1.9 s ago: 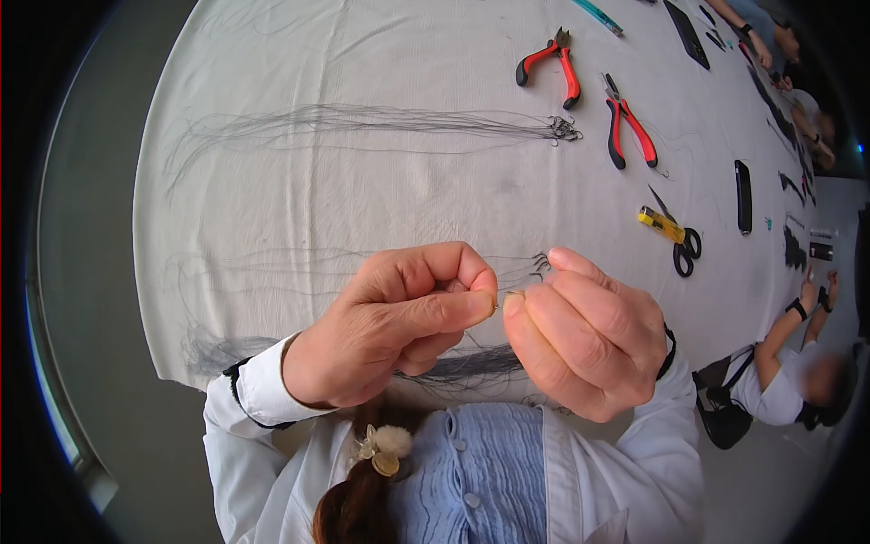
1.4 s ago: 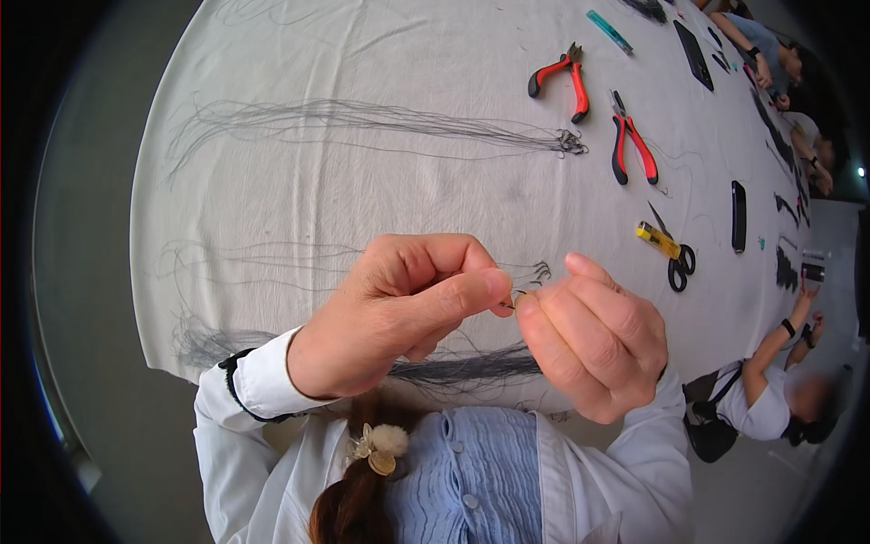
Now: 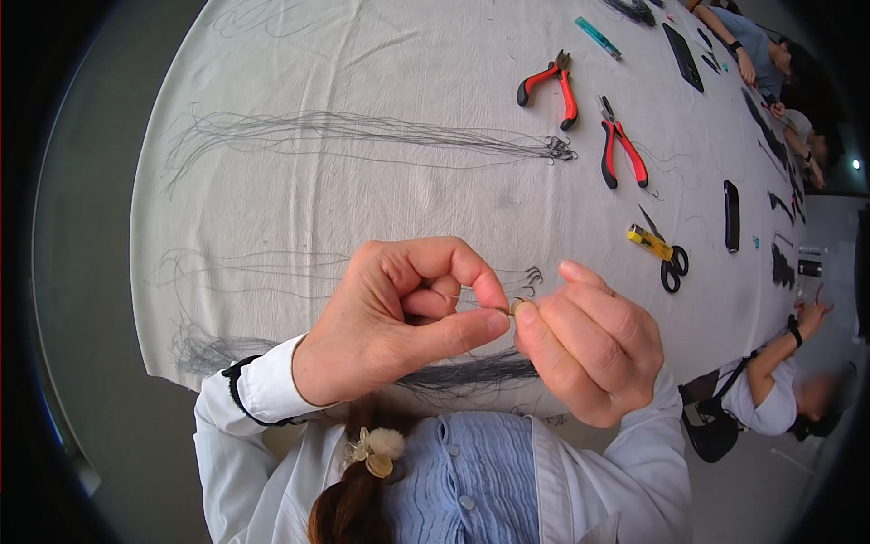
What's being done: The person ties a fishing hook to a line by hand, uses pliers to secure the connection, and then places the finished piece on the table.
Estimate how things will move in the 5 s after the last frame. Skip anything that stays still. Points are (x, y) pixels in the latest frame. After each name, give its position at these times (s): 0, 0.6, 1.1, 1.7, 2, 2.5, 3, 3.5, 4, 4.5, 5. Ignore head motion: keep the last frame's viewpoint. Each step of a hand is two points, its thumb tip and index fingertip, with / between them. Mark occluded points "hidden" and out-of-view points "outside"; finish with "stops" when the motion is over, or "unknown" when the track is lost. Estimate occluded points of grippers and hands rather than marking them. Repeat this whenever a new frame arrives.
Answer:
fishing hook with thin line: (513, 309) (505, 315) (518, 307) (516, 314) (516, 305) (514, 306) (515, 312) (516, 305) (495, 283) (494, 271) (490, 276)
red and black flat-nose pliers: (614, 132) (614, 132) (614, 132) (614, 132) (614, 132) (614, 132) (614, 132) (614, 132) (614, 132) (613, 130) (637, 142)
left hand: (493, 321)/(488, 313) (478, 324)/(470, 317) (493, 325)/(480, 301) (485, 331)/(487, 324) (451, 320)/(486, 309) (448, 329)/(506, 308) (470, 330)/(498, 323) (487, 319)/(490, 273) (465, 291)/(459, 289) (466, 275)/(443, 285) (464, 279)/(443, 294)
right hand: (519, 304)/(523, 312) (524, 300)/(535, 306) (535, 300)/(550, 302) (532, 309)/(550, 309) (539, 304)/(551, 301) (533, 303)/(548, 301) (534, 307)/(546, 309) (529, 307)/(533, 301) (530, 282)/(540, 235) (604, 167)/(639, 142) (637, 159)/(653, 159)

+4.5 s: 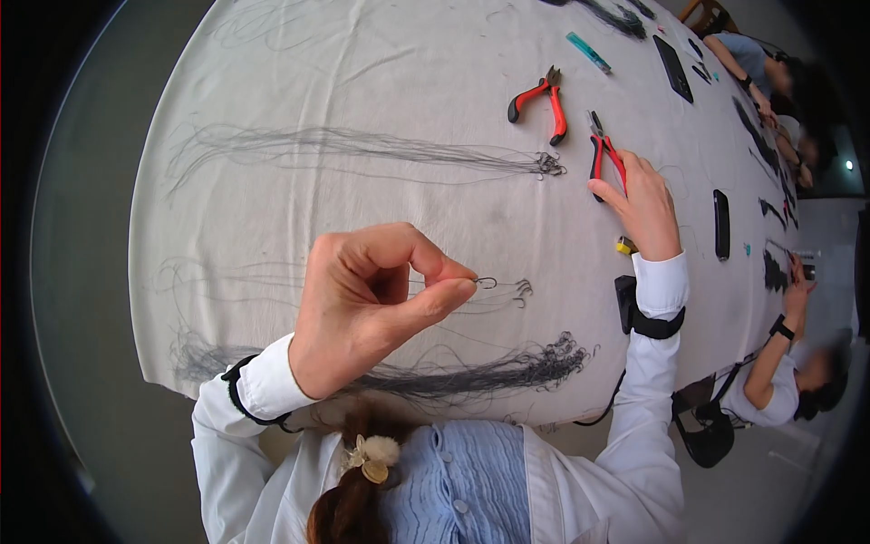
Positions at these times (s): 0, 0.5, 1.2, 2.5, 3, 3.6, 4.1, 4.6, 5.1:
fishing hook with thin line: (485, 282) (481, 285) (461, 251) (455, 264) (473, 258) (474, 267) (476, 267) (478, 262) (496, 242)
red and black flat-nose pliers: (602, 144) (626, 156) (518, 325) (497, 329) (490, 330) (482, 336) (481, 337) (493, 331) (525, 317)
left hand: (459, 285)/(438, 295) (457, 288)/(437, 303) (437, 257)/(401, 279) (440, 267)/(416, 287) (438, 275)/(414, 290) (434, 278)/(418, 289) (438, 282)/(416, 296) (434, 280)/(420, 297) (360, 245)/(409, 314)
right hand: (594, 181)/(628, 155) (625, 172)/(641, 171) (540, 422)/(508, 367) (504, 394)/(493, 352) (489, 391)/(485, 351) (466, 385)/(479, 326) (469, 375)/(482, 318) (490, 371)/(493, 338) (512, 374)/(511, 331)

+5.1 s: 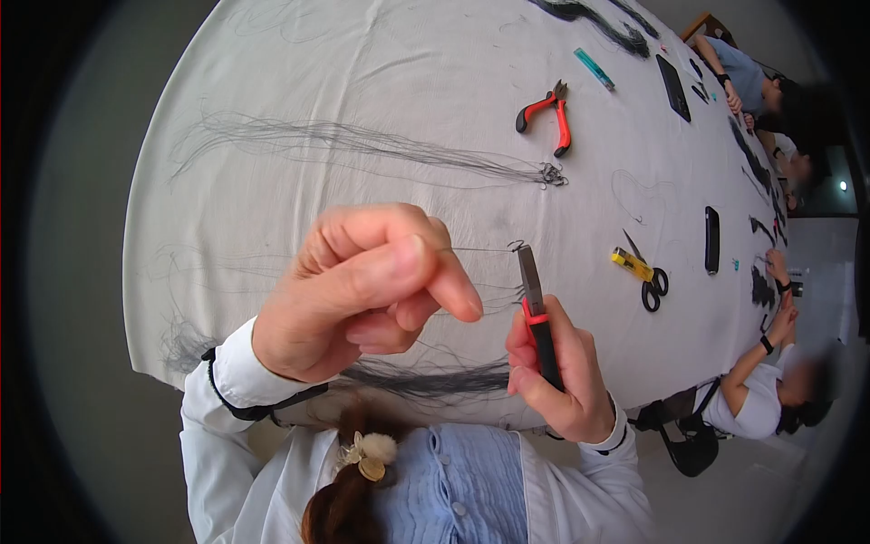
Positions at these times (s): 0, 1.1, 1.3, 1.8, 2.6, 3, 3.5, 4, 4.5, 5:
fishing hook with thin line: (515, 245) (494, 308) (512, 291) (533, 282) (469, 321) (470, 324) (372, 278) (393, 282) (407, 302) (441, 301)
red and black flat-nose pliers: (536, 317) (543, 354) (555, 344) (576, 334) (526, 362) (527, 360) (553, 347) (581, 298) (486, 234) (510, 231)
left hand: (405, 237)/(445, 305) (475, 291)/(380, 321) (452, 258)/(363, 276) (473, 302)/(410, 296) (408, 192)/(375, 254) (434, 204)/(395, 255) (368, 123)/(350, 186) (364, 136)/(337, 190) (359, 149)/(339, 211) (364, 140)/(346, 211)
right hand: (517, 372)/(517, 331) (558, 407)/(554, 372) (566, 404)/(555, 373) (581, 396)/(572, 368) (550, 422)/(535, 387) (554, 418)/(540, 384) (569, 403)/(555, 375) (550, 368)/(554, 326) (439, 318)/(459, 276) (453, 313)/(485, 273)

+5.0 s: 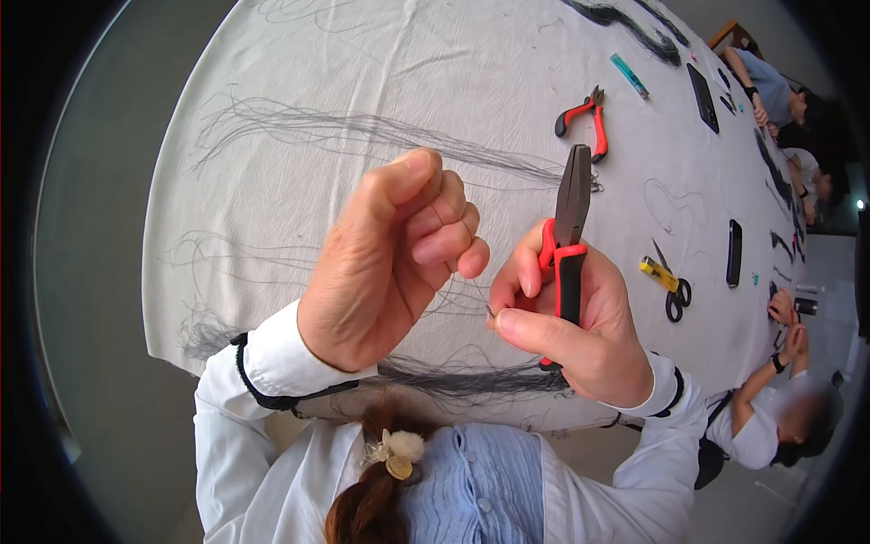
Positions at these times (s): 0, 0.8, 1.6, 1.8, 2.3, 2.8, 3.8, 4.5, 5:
fishing hook with thin line: (492, 313) (539, 314) (522, 322) (522, 321) (520, 303) (514, 286) (522, 278) (521, 285) (550, 266)
red and black flat-nose pliers: (567, 249) (591, 239) (560, 241) (557, 238) (665, 204) (629, 155) stops
left hand: (421, 142)/(398, 215) (434, 174)/(396, 168) (514, 336)/(511, 312) (511, 332)/(507, 312) (516, 316)/(501, 306) (517, 289)/(507, 289) (512, 279)/(501, 264) (512, 278)/(510, 271) (354, 87)/(381, 169)
right hand: (501, 324)/(534, 285) (571, 326)/(576, 291) (555, 330)/(540, 293) (560, 317)/(541, 291) (652, 230)/(670, 219) (621, 161)/(648, 160) (533, 279)/(544, 266) (535, 287)/(542, 275) (566, 276)/(574, 268)

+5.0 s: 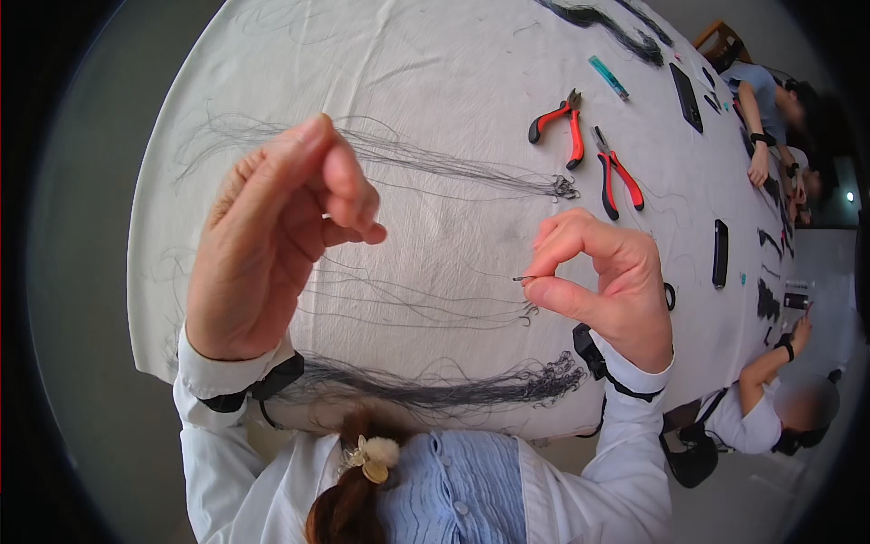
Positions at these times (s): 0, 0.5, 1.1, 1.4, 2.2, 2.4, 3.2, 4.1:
fishing hook with thin line: (522, 279) (582, 305) (530, 313) stops
right hand: (532, 292)/(540, 283) (597, 298)/(603, 295) (551, 318)/(551, 313) (554, 317)/(563, 311) (597, 357)/(590, 351) (580, 365)/(573, 355) (600, 393)/(603, 391) (578, 390)/(577, 379)

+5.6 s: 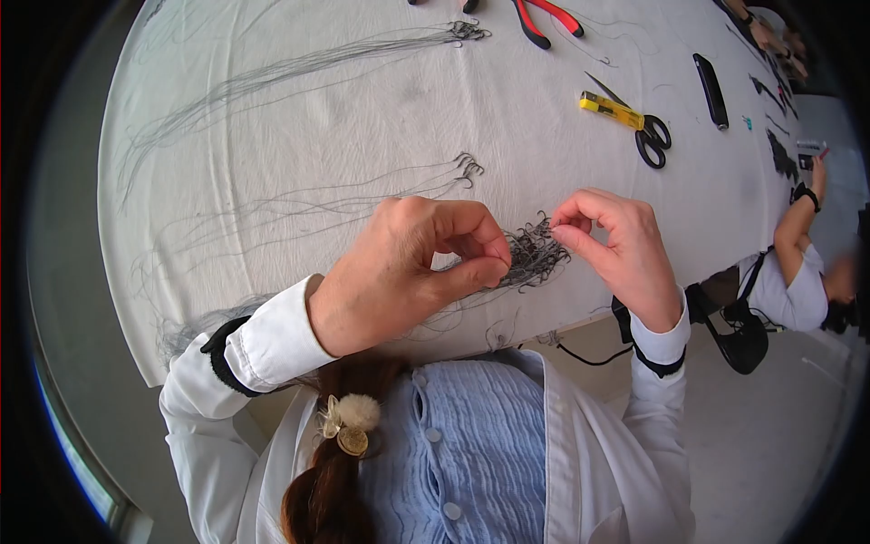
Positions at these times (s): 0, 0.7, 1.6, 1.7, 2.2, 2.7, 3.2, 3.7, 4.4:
fishing hook with thin line: hidden hidden hidden hidden hidden (503, 263) (495, 261) (478, 256) (420, 175)
left hand: (497, 273)/(495, 265) (480, 280)/(488, 274) (473, 260)/(468, 265) (472, 263)/(468, 268) (476, 260)/(473, 268) (479, 261)/(477, 266) (470, 265)/(471, 260) (438, 270)/(431, 252) (382, 207)/(381, 188)
right hand: (561, 230)/(567, 224) (537, 290)/(534, 274) (588, 218)/(570, 209) (592, 219)/(568, 211) (566, 230)/(549, 217) (523, 275)/(520, 251) (589, 199)/(593, 171) (506, 258)/(515, 245) (447, 171)/(478, 152)

